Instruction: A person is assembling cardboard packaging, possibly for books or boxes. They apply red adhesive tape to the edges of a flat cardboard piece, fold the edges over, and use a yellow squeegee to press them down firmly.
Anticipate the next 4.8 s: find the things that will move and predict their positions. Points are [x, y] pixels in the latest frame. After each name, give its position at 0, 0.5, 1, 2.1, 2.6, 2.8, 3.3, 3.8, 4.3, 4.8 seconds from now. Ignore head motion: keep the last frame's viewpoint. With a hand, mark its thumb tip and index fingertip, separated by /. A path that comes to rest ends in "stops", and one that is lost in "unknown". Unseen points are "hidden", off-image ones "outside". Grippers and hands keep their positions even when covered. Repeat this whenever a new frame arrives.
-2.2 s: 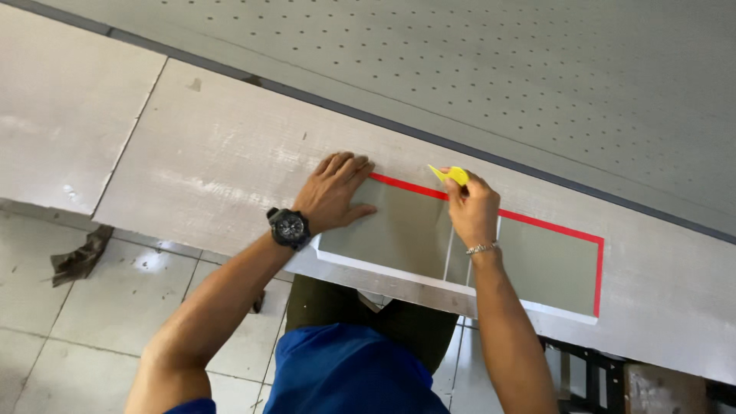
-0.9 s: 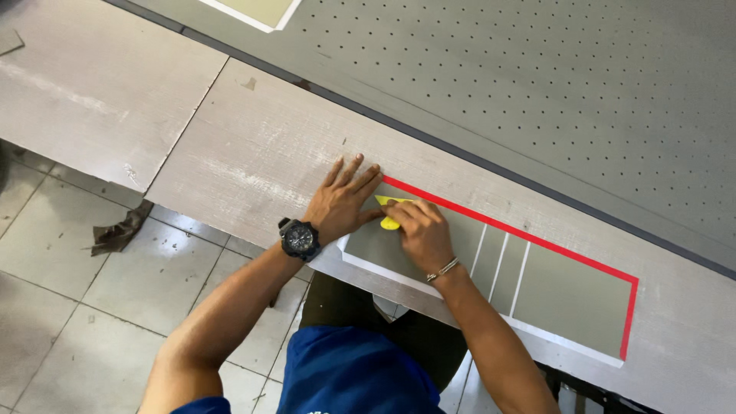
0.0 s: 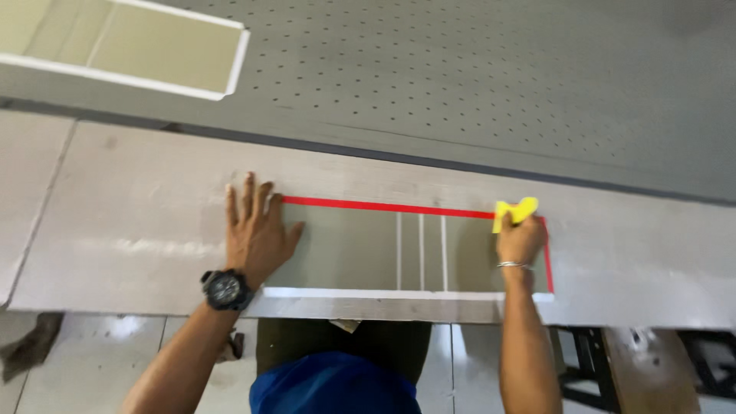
yellow plastic squeegee: [514, 212] [560, 235] [571, 241] hidden hidden hidden [572, 231] [357, 210] [601, 258] [609, 313]
grey cardboard cover with red wrap: [408, 250] [408, 250] [408, 250] [408, 250] [408, 250] [408, 250] [408, 250] [408, 250] [408, 250] [394, 258]
grey cardboard cover with red wrap: [69, 32] [69, 32] [175, 57] [16, 238] outside outside [156, 239] stops
left hand: [302, 226]/[280, 197] [360, 216]/[347, 181] [259, 96]/[230, 71] [87, 235]/[29, 239] outside outside [191, 194]/[166, 165] [323, 244]/[310, 205] [415, 237]/[390, 198] [449, 224]/[438, 201]
right hand: [507, 214]/[515, 213] [556, 232]/[560, 235] [563, 241]/[563, 237] unknown

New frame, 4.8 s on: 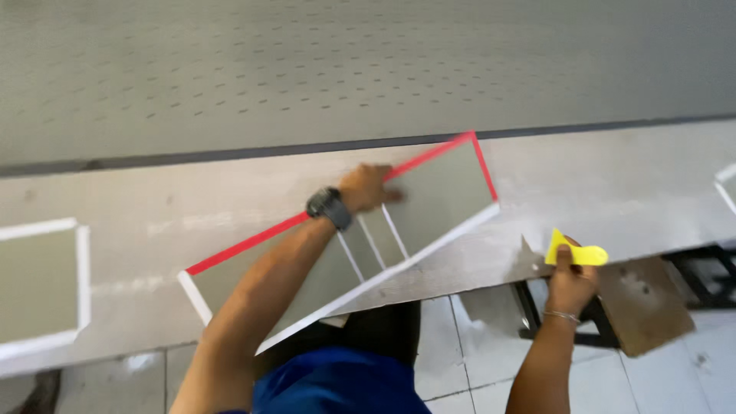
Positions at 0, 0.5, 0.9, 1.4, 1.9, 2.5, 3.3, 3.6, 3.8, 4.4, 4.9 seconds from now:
yellow plastic squeegee: [575, 252] [552, 232] [413, 247] [490, 231] [487, 228] [420, 224] [480, 267] [520, 230] [485, 191] [481, 173] [472, 167]
grey cardboard cover with red wrap: [354, 244] [288, 222] [308, 244] [305, 245] [305, 245] [305, 245] [304, 253] [308, 264] [311, 255] [319, 228] [319, 228]
left hand: [402, 198]/[388, 177] [258, 275]/[263, 289] [382, 213]/[386, 202] [431, 195]/[456, 180] [434, 194]/[450, 186] [442, 185]/[446, 191] [446, 189]/[448, 193] [436, 187]/[446, 171] [417, 237]/[389, 192] [420, 239]/[403, 193] [428, 231]/[417, 200]
right hand: [562, 247]/[567, 239] [542, 229]/[547, 222] [416, 248]/[421, 242] [485, 231]/[491, 227] [479, 231]/[485, 228] [426, 237]/[424, 220] [474, 265]/[467, 259] [513, 231]/[514, 228] [482, 193]/[488, 188] [470, 180]/[475, 176] [464, 175]/[467, 167]

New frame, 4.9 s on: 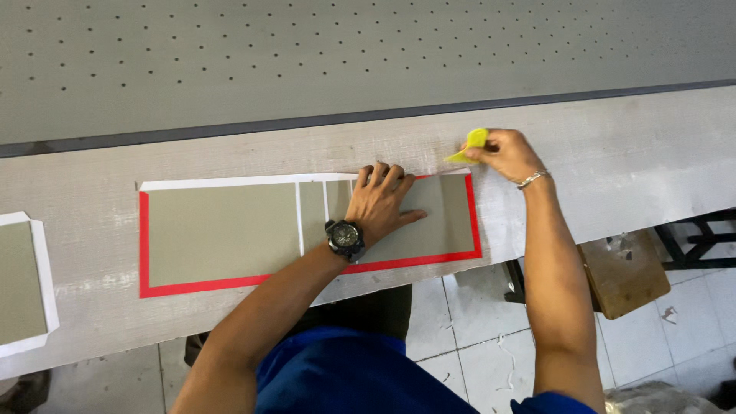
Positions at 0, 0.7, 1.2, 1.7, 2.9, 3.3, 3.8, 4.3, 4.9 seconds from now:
yellow plastic squeegee: [469, 146] [468, 185] [499, 176] [455, 180] [360, 179] [475, 168] [398, 194] [458, 163] [368, 155]
grey cardboard cover with red wrap: [316, 228] [316, 228] [316, 228] [316, 228] [316, 228] [370, 217] [409, 213] stops
left hand: [422, 216]/[410, 183] [404, 229]/[404, 189] [404, 231]/[398, 197] [362, 219]/[354, 171] [352, 210]/[351, 189] [345, 214]/[328, 173] [376, 206]/[359, 173] [360, 222]/[353, 182] [315, 211]/[300, 173]
right hand: [461, 155]/[464, 146] [465, 194]/[455, 186] [488, 185]/[489, 175] [444, 182]/[443, 176] [368, 185]/[366, 180] [467, 169]/[474, 164] [410, 198]/[390, 195] [457, 170]/[459, 167] [365, 160]/[356, 154]

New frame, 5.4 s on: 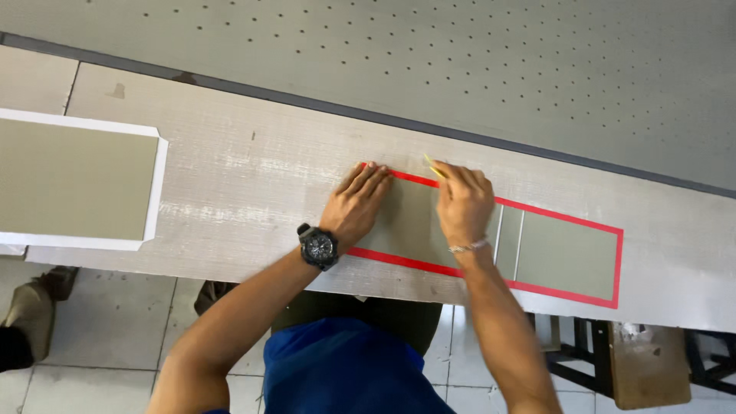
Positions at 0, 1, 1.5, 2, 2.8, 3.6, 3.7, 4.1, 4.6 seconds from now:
yellow plastic squeegee: [436, 169] [658, 268] [650, 292] outside [536, 162] [517, 223] [517, 224] [577, 292] [533, 300]
grey cardboard cover with red wrap: [489, 239] [489, 239] [497, 245] outside outside stops
grey cardboard cover with red wrap: [69, 181] [69, 181] [69, 181] [353, 92] [381, 211] [357, 209] [356, 209] [362, 212] [375, 213]
left hand: [382, 194]/[389, 176] [388, 185]/[379, 167] [397, 151]/[377, 140] [410, 155]/[394, 127] [423, 234]/[428, 207] [368, 233]/[372, 185] [369, 233]/[372, 184] [435, 207]/[444, 180] [509, 232]/[535, 232]
right hand: [434, 178]/[426, 168] [656, 263]/[662, 272] [643, 292]/[644, 301] outside [533, 168]/[537, 165] [508, 225]/[514, 223] [511, 225]/[518, 222] [563, 286]/[570, 281] [530, 295]/[533, 296]

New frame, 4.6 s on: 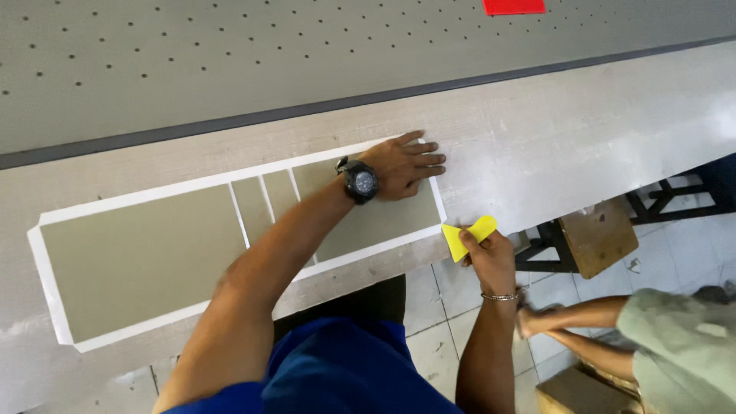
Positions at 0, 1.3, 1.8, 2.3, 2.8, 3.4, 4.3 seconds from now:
yellow plastic squeegee: [468, 236] [387, 189] [435, 172] [494, 165] [412, 140] [428, 177] [426, 157]
grey cardboard cover with red wrap: [253, 230] [253, 230] [253, 230] [253, 230] [253, 230] [253, 230] [354, 231]
left hand: [421, 183]/[445, 173] [411, 132]/[421, 132] [390, 116]/[410, 103] [377, 169]/[341, 120] [383, 195]/[358, 168] [367, 213]/[355, 171] [433, 203]/[424, 168]
right hand: [463, 233]/[467, 231] [404, 194]/[399, 185] [428, 173]/[425, 170] [490, 169]/[490, 164] [413, 155]/[407, 143] [438, 181]/[424, 175] [438, 164]/[437, 162]

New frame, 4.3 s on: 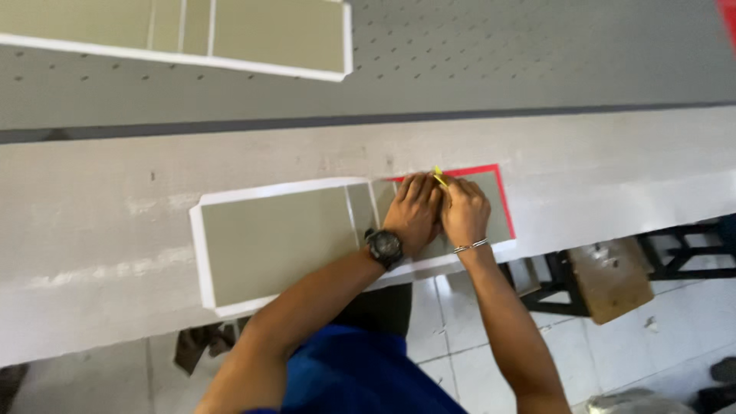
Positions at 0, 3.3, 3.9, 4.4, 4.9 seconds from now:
yellow plastic squeegee: [439, 178] [543, 191] [544, 212] [501, 180] [497, 185]
grey cardboard cover with red wrap: [368, 232] [452, 235] [422, 231] stops
grey cardboard cover with white flaps: [170, 23] [12, 238] [2, 245] [124, 223] [124, 223]
left hand: [442, 221]/[436, 187] [119, 218]/[96, 179] [65, 222]/[63, 192] [439, 221]/[435, 169] [445, 222]/[443, 189]
right hand: [450, 186]/[449, 184] [554, 185]/[545, 198] [544, 209]/[543, 210] [496, 188]/[497, 178] [490, 188]/[484, 183]

